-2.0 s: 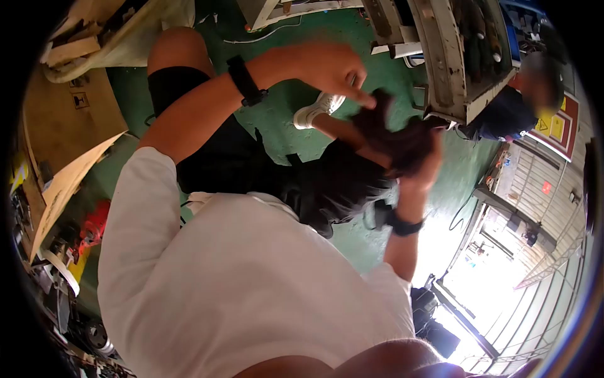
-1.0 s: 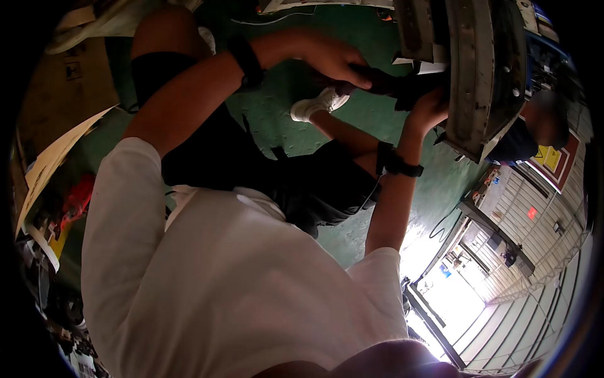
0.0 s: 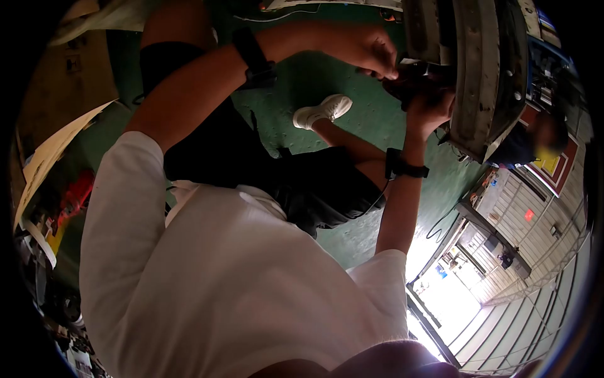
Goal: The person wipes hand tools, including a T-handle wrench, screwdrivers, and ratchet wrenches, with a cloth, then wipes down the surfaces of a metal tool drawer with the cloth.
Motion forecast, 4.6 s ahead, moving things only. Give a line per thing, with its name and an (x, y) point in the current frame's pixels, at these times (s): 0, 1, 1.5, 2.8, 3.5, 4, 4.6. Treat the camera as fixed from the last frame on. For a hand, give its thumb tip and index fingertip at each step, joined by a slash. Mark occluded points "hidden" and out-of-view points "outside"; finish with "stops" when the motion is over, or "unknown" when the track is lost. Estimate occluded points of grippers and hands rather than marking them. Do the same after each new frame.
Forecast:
dark maroon cloth: (413, 85) (417, 89) (401, 80) (404, 53) (407, 86) (420, 82) (408, 72)
left hand: (394, 81)/(386, 80) (406, 72)/(390, 66) (391, 66)/(396, 57) (416, 41)/(415, 40) (418, 49)/(410, 54) (416, 41)/(403, 33) (417, 42)/(411, 19)
right hand: (426, 84)/(436, 81) (426, 98)/(438, 89) (408, 103)/(443, 67) (408, 74)/(454, 53) (408, 108)/(433, 93) (432, 95)/(448, 88) (445, 75)/(455, 64)

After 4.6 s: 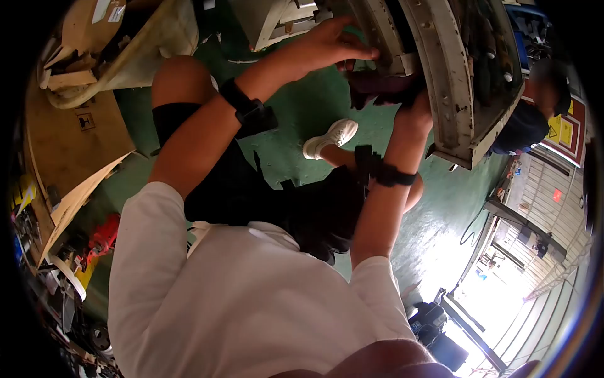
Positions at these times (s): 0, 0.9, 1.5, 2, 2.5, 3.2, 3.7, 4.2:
dark maroon cloth: (385, 88) (368, 101) (306, 52) (390, 37) (413, 61) (417, 72) (357, 89) (414, 116)
left hand: (377, 56)/(371, 32) (359, 127)/(361, 84) (313, 32)/outside (391, 57)/(385, 18) (393, 103)/(412, 77) (383, 110)/(416, 92) (369, 76)/(369, 49) (391, 132)/(410, 132)
right hand: (422, 79)/(430, 64) (405, 90)/(394, 81) (311, 185)/(336, 135) (496, 149)/(492, 120) (497, 159)/(472, 119) (491, 156)/(473, 123) (492, 156)/(476, 124) (492, 150)/(476, 128)

